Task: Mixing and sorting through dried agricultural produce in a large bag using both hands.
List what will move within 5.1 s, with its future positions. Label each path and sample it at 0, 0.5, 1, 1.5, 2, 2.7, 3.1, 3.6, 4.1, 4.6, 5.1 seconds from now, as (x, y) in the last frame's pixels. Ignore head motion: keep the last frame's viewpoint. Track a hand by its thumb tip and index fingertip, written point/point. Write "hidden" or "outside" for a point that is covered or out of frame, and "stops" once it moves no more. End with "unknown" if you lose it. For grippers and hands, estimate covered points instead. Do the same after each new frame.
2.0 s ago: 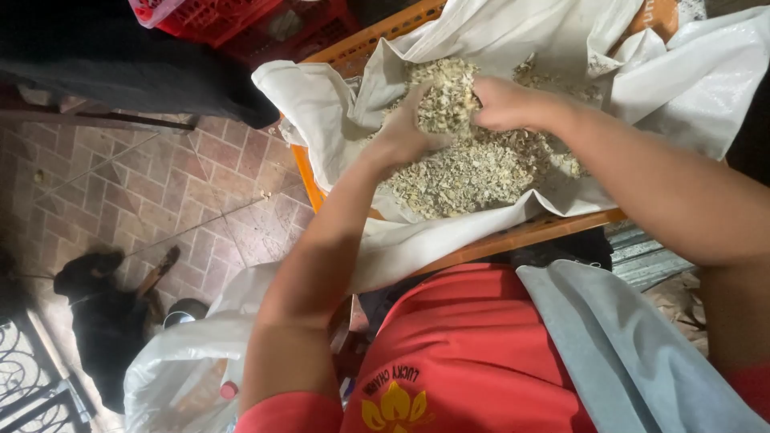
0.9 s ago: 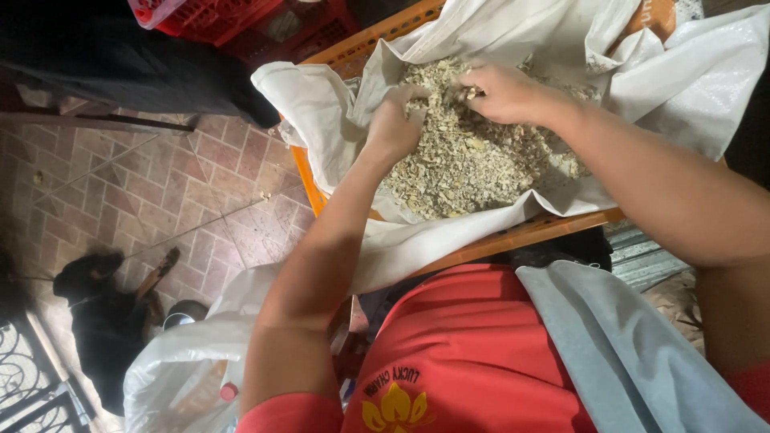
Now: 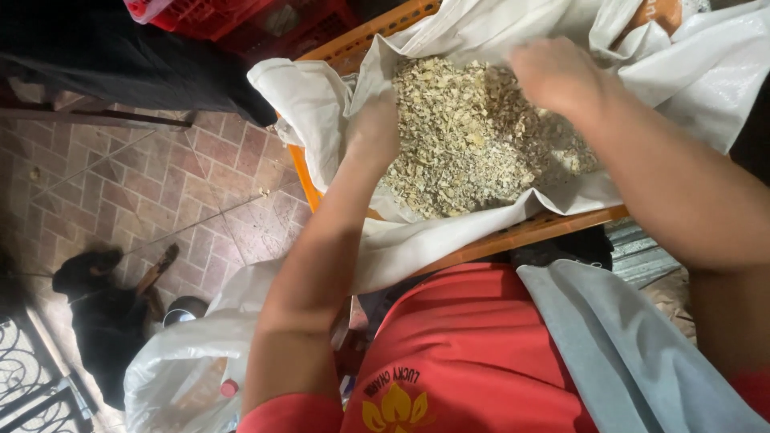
left hand: (382, 135)/(389, 108) (427, 169)/(421, 171) (432, 154)/(433, 151) (401, 139)/(410, 132) (461, 182)/(439, 88) (432, 129)/(425, 84) (410, 124)/(410, 68) (453, 157)/(431, 67) (411, 142)/(441, 109) (449, 96)/(436, 112) (438, 94)/(419, 82)
right hand: (537, 69)/(531, 89) (514, 140)/(520, 138) (511, 129)/(494, 76) (495, 96)/(508, 106) (483, 177)/(460, 92) (482, 108)/(468, 73) (500, 97)/(461, 84) (472, 154)/(447, 70) (498, 108)/(481, 122) (450, 70)/(499, 99) (466, 84)/(466, 61)

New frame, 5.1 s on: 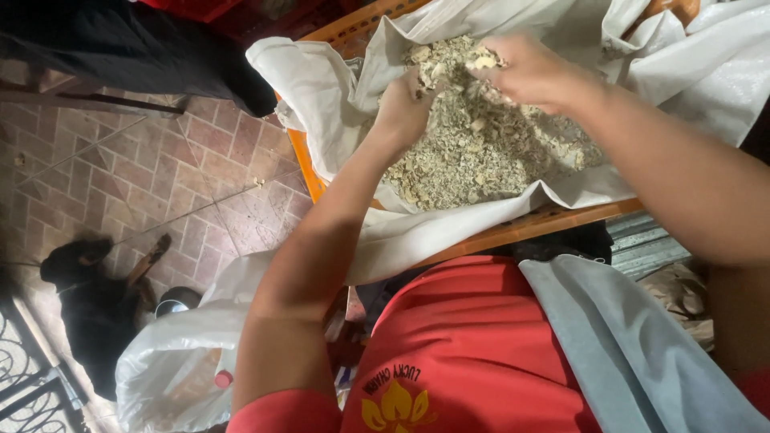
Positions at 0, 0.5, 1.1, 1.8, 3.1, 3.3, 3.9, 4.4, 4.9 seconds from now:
left hand: (443, 85)/(423, 73) (459, 153)/(441, 63) (419, 120)/(441, 73) (452, 97)/(446, 61) (461, 148)/(423, 56) (465, 188)/(437, 83) (467, 202)/(449, 108) (453, 182)/(450, 104) (442, 137)/(439, 109)
right hand: (474, 75)/(474, 51) (469, 164)/(453, 61) (493, 92)/(467, 66) (471, 69)/(464, 50) (460, 140)/(437, 39) (490, 166)/(443, 70) (486, 184)/(461, 100) (512, 142)/(458, 97) (500, 111)/(469, 89)

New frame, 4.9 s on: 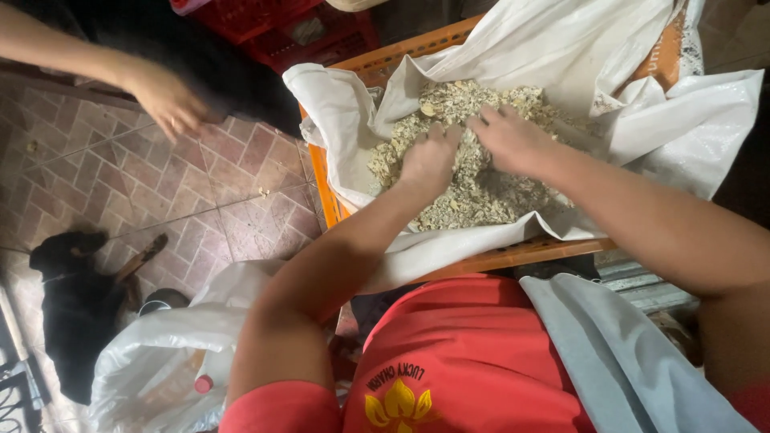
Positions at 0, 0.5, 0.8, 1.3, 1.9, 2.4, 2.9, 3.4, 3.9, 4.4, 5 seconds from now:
left hand: (446, 166)/(445, 140) (463, 146)/(444, 111) (471, 141)/(443, 128) (448, 134)/(450, 115) (447, 104)/(418, 142) (435, 92)/(427, 145) (448, 190)/(451, 108) (419, 151)/(461, 110) (454, 127)/(445, 107) (448, 124)/(438, 107) (438, 135)/(453, 105)
right hand: (501, 147)/(474, 125) (475, 140)/(501, 140) (481, 127)/(502, 136) (503, 117)/(471, 100) (503, 56)/(499, 124) (484, 99)/(484, 99) (497, 184)/(481, 96) (517, 129)/(479, 110) (472, 104)/(491, 121) (488, 100)/(482, 70) (483, 119)/(471, 110)

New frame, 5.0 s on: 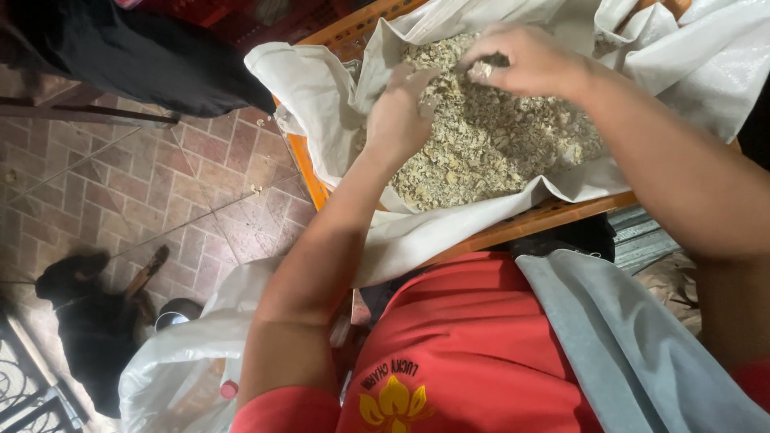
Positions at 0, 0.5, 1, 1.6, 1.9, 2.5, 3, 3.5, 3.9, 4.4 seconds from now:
left hand: (428, 106)/(439, 69) (377, 146)/(380, 144) (399, 145)/(405, 149) (427, 145)/(433, 143) (440, 138)/(426, 75) (432, 100)/(434, 79) (428, 98)/(428, 78) (395, 99)/(406, 111) (402, 82)/(409, 78) (414, 88)/(419, 81)
right hand: (475, 81)/(461, 72) (552, 62)/(531, 65) (511, 105)/(487, 71) (509, 125)/(499, 86) (501, 103)/(495, 37) (510, 97)/(461, 73) (490, 85)/(465, 74) (476, 75)/(468, 71) (470, 51)/(452, 38) (450, 66)/(434, 37)

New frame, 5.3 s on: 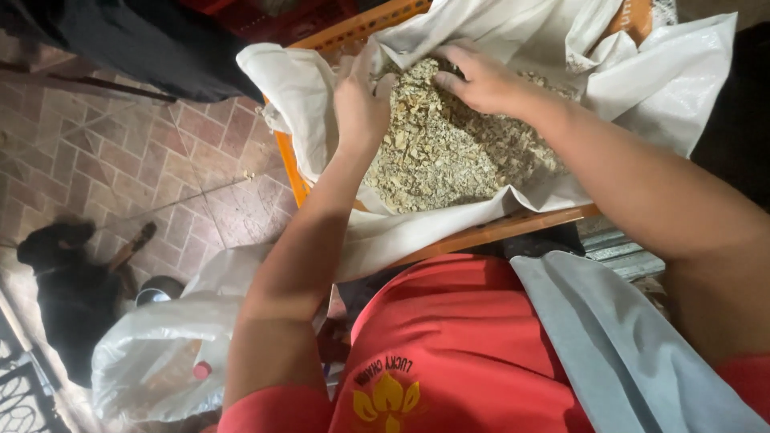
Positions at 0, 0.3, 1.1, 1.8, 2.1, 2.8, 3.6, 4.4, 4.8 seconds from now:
large white woven sack: (486, 120) (484, 116) (470, 119) (476, 113) (482, 115) (493, 113) stops
left hand: (387, 76)/(369, 43) (402, 72)/(402, 73) (396, 56)/(400, 60) (356, 50)/(352, 31) (397, 72)/(406, 66) (420, 164)/(438, 127) (428, 111)/(422, 98) (412, 151)/(423, 122) (380, 111)/(401, 105)
right hand: (433, 79)/(430, 54) (435, 64)/(424, 54) (430, 74)/(433, 74) (453, 138)/(465, 153) (470, 72)/(465, 73) (473, 157)/(437, 122) (444, 97)/(455, 97) (463, 136)/(438, 120) (471, 92)/(466, 95)

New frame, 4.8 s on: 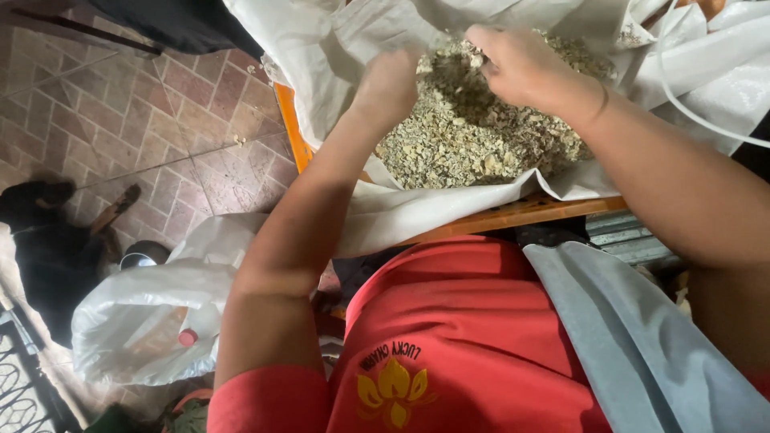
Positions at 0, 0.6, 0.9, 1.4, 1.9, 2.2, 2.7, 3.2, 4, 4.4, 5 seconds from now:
left hand: (389, 81)/(412, 76) (421, 114)/(414, 88) (389, 130)/(409, 75) (411, 115)/(435, 55) (419, 128)/(424, 79) (399, 106)/(420, 84) (358, 113)/(359, 113) (381, 136)/(370, 143) (428, 136)/(420, 134) (435, 118)/(418, 53) (421, 97)/(415, 53)
right hand: (491, 66)/(487, 69) (516, 45)/(499, 44) (512, 74)/(502, 55) (493, 97)/(451, 83) (475, 85)/(449, 65) (491, 51)/(470, 47) (562, 46)/(558, 44) (558, 98)/(546, 73) (496, 122)/(507, 120) (486, 93)/(497, 46) (487, 79)/(478, 32)

